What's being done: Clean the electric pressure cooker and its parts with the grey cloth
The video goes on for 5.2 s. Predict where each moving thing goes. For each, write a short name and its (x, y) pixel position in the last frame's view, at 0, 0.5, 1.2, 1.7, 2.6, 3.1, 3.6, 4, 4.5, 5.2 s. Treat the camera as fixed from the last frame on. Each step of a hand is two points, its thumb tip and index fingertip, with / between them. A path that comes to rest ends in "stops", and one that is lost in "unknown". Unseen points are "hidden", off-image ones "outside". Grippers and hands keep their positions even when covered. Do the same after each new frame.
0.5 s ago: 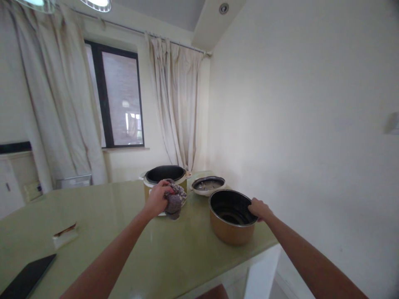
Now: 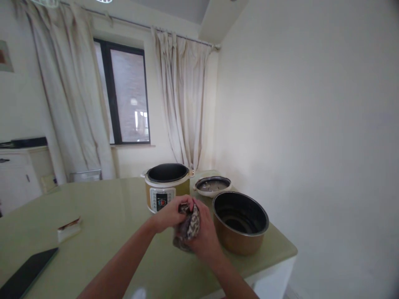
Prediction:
grey patterned cloth: (186, 227) (191, 230) (196, 234) (213, 174) (178, 187) (160, 188) (171, 188) (180, 188) (173, 182) (181, 180)
gold and white pressure cooker body: (167, 188) (168, 188) (162, 208) (163, 219) (167, 219) (168, 221) (167, 218) stops
left hand: (190, 218)/(197, 209) (176, 188)/(170, 182) (168, 211)/(163, 204) (169, 224)/(165, 215) (144, 184)/(150, 183) stops
right hand: (181, 232)/(191, 200) (205, 236)/(202, 214) (203, 234)/(204, 217) (211, 176)/(228, 158) (180, 181)/(175, 172) (163, 180)/(156, 175) unknown

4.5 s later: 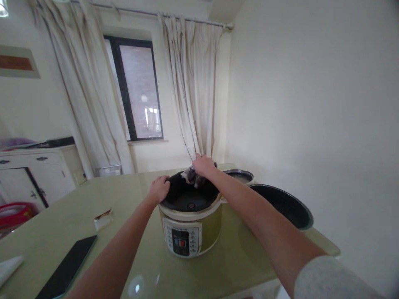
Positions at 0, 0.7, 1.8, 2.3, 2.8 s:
grey patterned cloth: (194, 176) (203, 175) hidden (189, 201) hidden
right hand: (195, 168)/(194, 166) (207, 173)/(206, 168) unknown

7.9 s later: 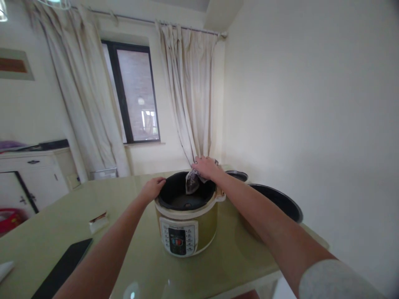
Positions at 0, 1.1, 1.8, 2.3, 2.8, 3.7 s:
grey patterned cloth: (196, 179) (208, 200) (196, 210) (166, 206) (160, 188) (216, 177)
left hand: (165, 180)/(167, 182) (164, 178)/(166, 183) (157, 179)/(162, 180) unknown
right hand: (198, 167)/(194, 167) (200, 204)/(196, 196) (183, 208)/(182, 199) (150, 221)/(150, 189) (158, 189)/(158, 178) (214, 174)/(210, 166)

